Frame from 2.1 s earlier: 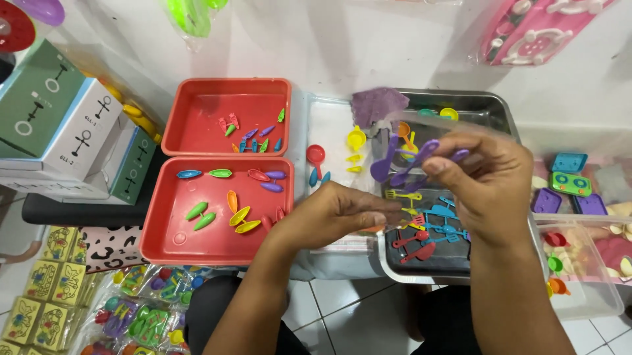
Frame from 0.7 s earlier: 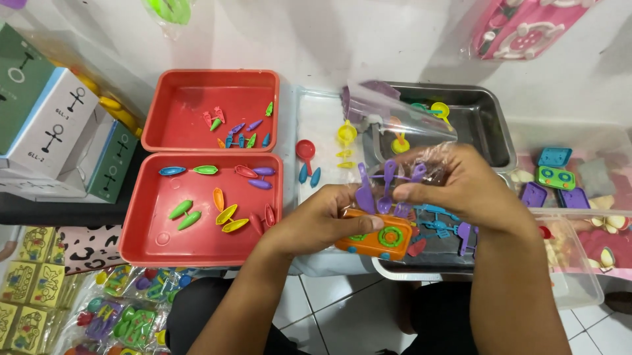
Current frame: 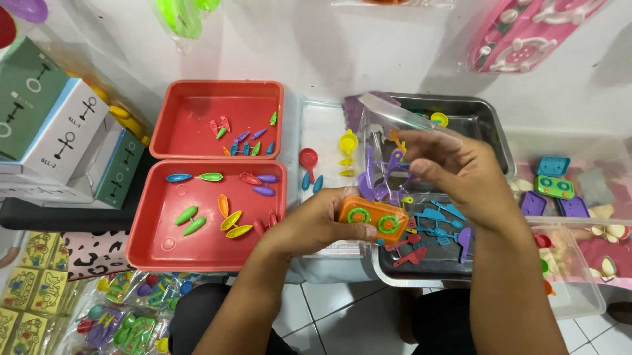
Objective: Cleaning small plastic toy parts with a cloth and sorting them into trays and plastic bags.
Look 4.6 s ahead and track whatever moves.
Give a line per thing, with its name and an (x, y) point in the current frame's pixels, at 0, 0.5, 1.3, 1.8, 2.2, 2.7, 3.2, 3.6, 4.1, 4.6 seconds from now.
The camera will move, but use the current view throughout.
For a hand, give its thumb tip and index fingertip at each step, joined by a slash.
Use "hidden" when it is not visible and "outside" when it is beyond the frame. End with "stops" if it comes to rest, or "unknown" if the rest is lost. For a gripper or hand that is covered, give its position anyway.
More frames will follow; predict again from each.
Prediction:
clear plastic bag: (393, 158) (407, 167) (397, 166) (392, 161) (385, 162) (378, 159) (359, 164) (317, 200) (307, 196) (302, 198)
orange toy stove: (373, 219) (380, 222) (375, 215) (369, 208) (365, 209) (363, 200) (360, 199) (314, 247) (310, 244) (304, 243)
purple toy utensil set: (383, 178) (397, 171) (380, 184) (375, 178) (376, 181) (376, 179) (366, 183) (314, 227) (311, 223) (305, 222)
left hand: (371, 239)/(380, 216) (378, 239)/(390, 217) (369, 230)/(379, 204) (362, 223)/(371, 194) (361, 224)/(373, 190) (364, 216)/(372, 180) (358, 204)/(357, 153) (317, 166)/(326, 153) (306, 157)/(313, 148) (300, 160)/(309, 150)
right hand: (408, 164)/(401, 142) (388, 178)/(393, 161) (404, 187)/(403, 175) (409, 180)/(405, 165) (413, 167)/(411, 152) (396, 162)/(394, 140) (385, 170)/(375, 168) (345, 215)/(333, 199) (368, 155)/(364, 143) (333, 139)/(329, 126)

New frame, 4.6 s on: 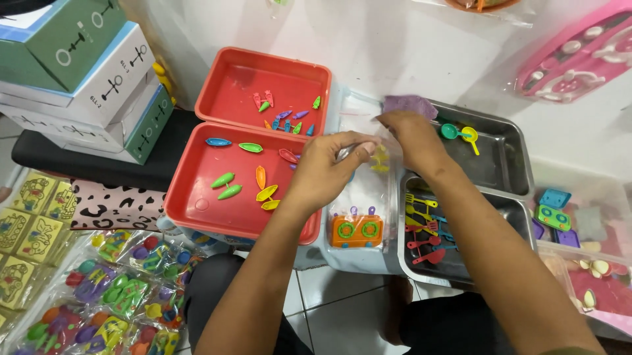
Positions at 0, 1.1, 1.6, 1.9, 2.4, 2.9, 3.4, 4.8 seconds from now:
clear plastic bag: (361, 187) (373, 186) (399, 180) (417, 178) (422, 187) (418, 190) (413, 194) (409, 194)
orange toy stove: (357, 231) (368, 233) (388, 227) (404, 224) (415, 225) (412, 227) (407, 229) (403, 228)
purple toy utensil set: (360, 211) (372, 213) (398, 210) (413, 208) (427, 211) (424, 212) (421, 215) (411, 213)
blue toy fish pair: hidden (414, 140) (454, 157) (453, 163) (445, 167) (448, 163) (442, 166) (430, 167)
left hand: (369, 151)/(378, 143) (378, 158)/(384, 153) (411, 165)/(416, 162) (429, 183)/(434, 173) (436, 197)/(441, 185) (435, 196)/(439, 181) (430, 197)/(440, 183) (432, 189)/(431, 170)
right hand: (380, 139)/(378, 126) (420, 147)/(427, 139) (470, 169)/(482, 148) (475, 170)/(487, 150) (461, 179)/(475, 159) (464, 175)/(477, 153) (459, 177)/(469, 157) (449, 178)/(454, 161)

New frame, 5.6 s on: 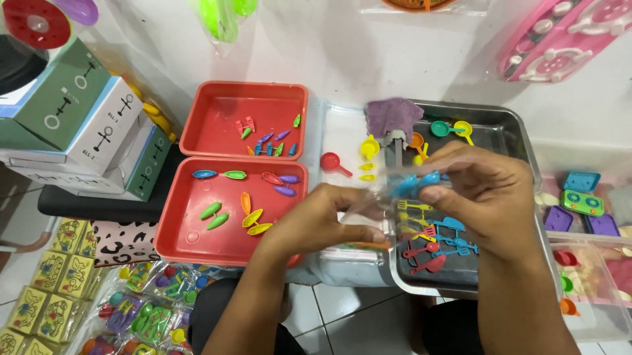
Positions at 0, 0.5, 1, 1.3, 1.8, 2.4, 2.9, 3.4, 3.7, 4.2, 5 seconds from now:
clear plastic bag: (385, 202) (407, 170) (407, 132) (409, 147) (405, 154) (419, 137) (426, 121) (414, 145) (427, 113) (414, 107) (396, 115)
orange toy stove: (367, 245) (379, 241) (395, 243) (392, 242) (390, 241) (387, 239) (393, 219) (393, 219) (400, 203) (396, 197) (390, 186)
blue toy fish pair: (413, 183) (390, 174) (399, 154) (399, 158) (396, 168) (392, 187) (400, 184) (396, 194) (405, 175) (399, 176) (379, 185)
left hand: (378, 241)/(381, 217) (383, 213)/(400, 201) (383, 225)/(403, 198) (383, 224)/(400, 195) (384, 218)/(397, 201) (381, 211)/(393, 204) (383, 227)/(392, 200) (383, 227)/(395, 200) (384, 210)/(394, 196) (393, 215)/(396, 190) (394, 217)/(391, 180)
right hand: (427, 197)/(429, 174) (412, 200)/(406, 158) (427, 170)/(418, 134) (420, 166)/(415, 143) (415, 175)/(409, 157) (407, 194)/(400, 171) (424, 174)/(416, 155) (411, 192)/(403, 179) (426, 168)/(422, 154) (422, 158)/(416, 147) (399, 183)/(400, 150)

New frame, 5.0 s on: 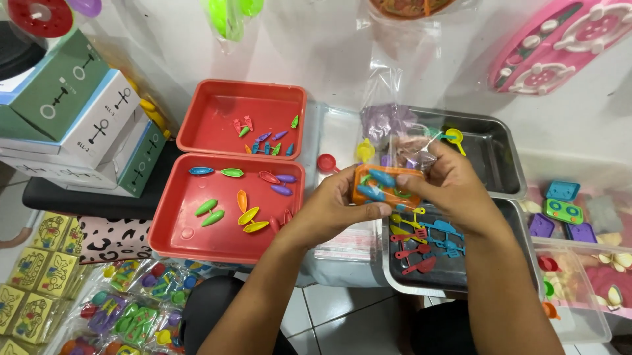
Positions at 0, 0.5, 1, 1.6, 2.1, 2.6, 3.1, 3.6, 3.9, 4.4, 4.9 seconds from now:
clear plastic bag: (395, 118) (406, 116) (341, 178) (333, 185) (329, 181) (351, 186) (357, 191) (359, 190) (360, 188) (357, 182) (434, 140)
orange toy stove: (387, 186) (387, 188) (333, 240) (329, 231) (321, 231) (341, 223) (348, 223) (354, 223) (353, 226) (337, 224) (375, 220)
purple toy utensil set: hidden (398, 169) (337, 220) (332, 215) (323, 215) hidden hidden hidden hidden hidden hidden
blue toy fish pair: (376, 184) (370, 192) (321, 244) (321, 239) (313, 240) (326, 231) (336, 231) (331, 232) (328, 233) (323, 234) (361, 224)
yellow toy vegetable pair: (361, 171) (361, 171) (361, 171) (378, 167) (391, 164) (428, 167) (409, 172) (395, 177) (392, 182) (382, 174) (453, 154)
left hand: (390, 216)/(388, 181) (384, 215)/(376, 187) (333, 154)/(340, 146) (342, 157)/(348, 138) (338, 158)/(346, 142) (365, 185)/(368, 167) (376, 197)/(375, 179) (383, 202)/(386, 181) (381, 197)/(388, 179) (364, 179)/(366, 160) (373, 251)/(388, 210)
right hand: (396, 183)/(398, 152) (394, 192)/(394, 168) (346, 247)/(340, 211) (372, 183)/(365, 174) (407, 161)/(398, 157) (445, 167)/(447, 154) (420, 174)/(425, 162) (404, 185)/(406, 171) (398, 189)/(395, 177) (362, 213)/(363, 204) (424, 194)/(431, 178)

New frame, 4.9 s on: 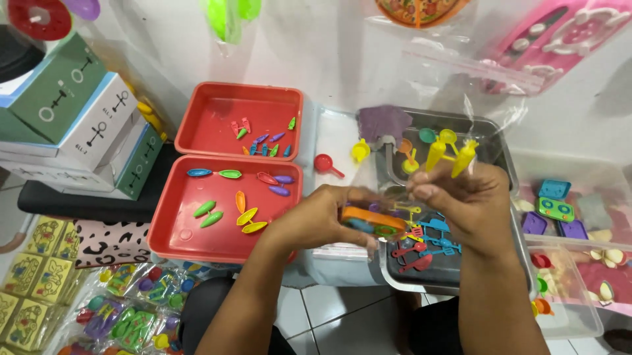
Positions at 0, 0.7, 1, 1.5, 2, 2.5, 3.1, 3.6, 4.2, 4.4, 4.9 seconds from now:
clear plastic bag: (430, 143) (429, 135) (418, 116) (389, 153) (382, 161) (366, 161) (370, 155) (378, 165) (394, 165) (397, 171) (394, 172)
orange toy stove: (373, 221) (371, 219) (371, 213) (365, 200) (365, 199) (364, 194) (367, 191) (369, 202) (375, 203) (375, 204) (366, 197)
purple toy utensil set: hidden hidden (371, 195) (365, 183) (366, 184) (361, 177) (362, 174) (365, 182) (376, 182) stops
blue toy fish pair: (359, 225) (361, 221) (358, 214) (354, 202) (356, 203) (353, 209) (359, 207) (360, 205) (361, 203) (363, 204) (360, 200)
yellow toy vegetable pair: (449, 156) (399, 213) (396, 197) (386, 180) (388, 182) (374, 169) (379, 158) (383, 179) (394, 188) (399, 195) (387, 199)
left hand: (371, 252)/(386, 211) (375, 244)/(377, 212) (372, 235)/(373, 206) (369, 220)/(367, 192) (368, 217)/(366, 190) (367, 189)/(362, 181) (371, 191)/(370, 180) (370, 202)/(367, 192) (373, 218)/(377, 187) (375, 222)/(378, 191) (372, 217)/(375, 183)
right hand: (421, 195)/(427, 180) (450, 188)/(428, 148) (408, 208)/(402, 188) (395, 207)/(402, 199) (395, 195)/(391, 190) (388, 179)/(385, 185) (390, 174)/(389, 183) (399, 175)/(394, 167) (406, 182)/(405, 172) (403, 184)/(399, 179) (396, 200)/(398, 176)

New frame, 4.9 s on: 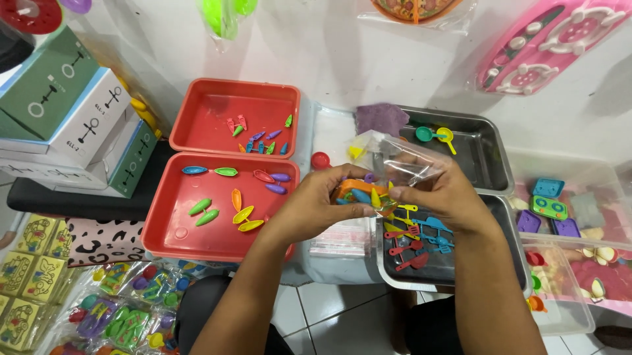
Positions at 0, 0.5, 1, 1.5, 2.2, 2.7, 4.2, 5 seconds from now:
clear plastic bag: (390, 170) (385, 164) (366, 170) (335, 172) (315, 176) (321, 180) (344, 186) (346, 179)
orange toy stove: (361, 194) (363, 188) (357, 194) (325, 231) (310, 224) (312, 228) (342, 213) (339, 214)
purple toy utensil set: (371, 178) (366, 172) (359, 182) (329, 216) (311, 205) (317, 210) (346, 200) (343, 202)
blue toy fish pair: (355, 197) (352, 192) (334, 214) (314, 237) (301, 228) (303, 233) (329, 215) (326, 217)
yellow toy vegetable pair: (382, 196) (382, 193) (373, 200) (336, 234) (319, 219) (323, 225) (347, 217) hidden
yellow toy pot: (357, 150) (357, 150) (357, 150) (357, 150) (347, 151) (418, 134) (377, 134) (357, 163)
left hand: (367, 215)/(370, 180) (364, 208)/(366, 175) (364, 199)/(363, 159) (330, 152)/(338, 127) (317, 142)/(324, 127) (321, 151)/(329, 122) (355, 167)/(356, 145) (360, 172)/(361, 141)
right hand: (392, 197)/(394, 173) (388, 174)/(386, 165) (383, 180)/(379, 177) (347, 233)/(338, 205) (341, 145)/(345, 132) (420, 142)/(414, 122) (376, 146)/(389, 133) (363, 160)/(361, 152)

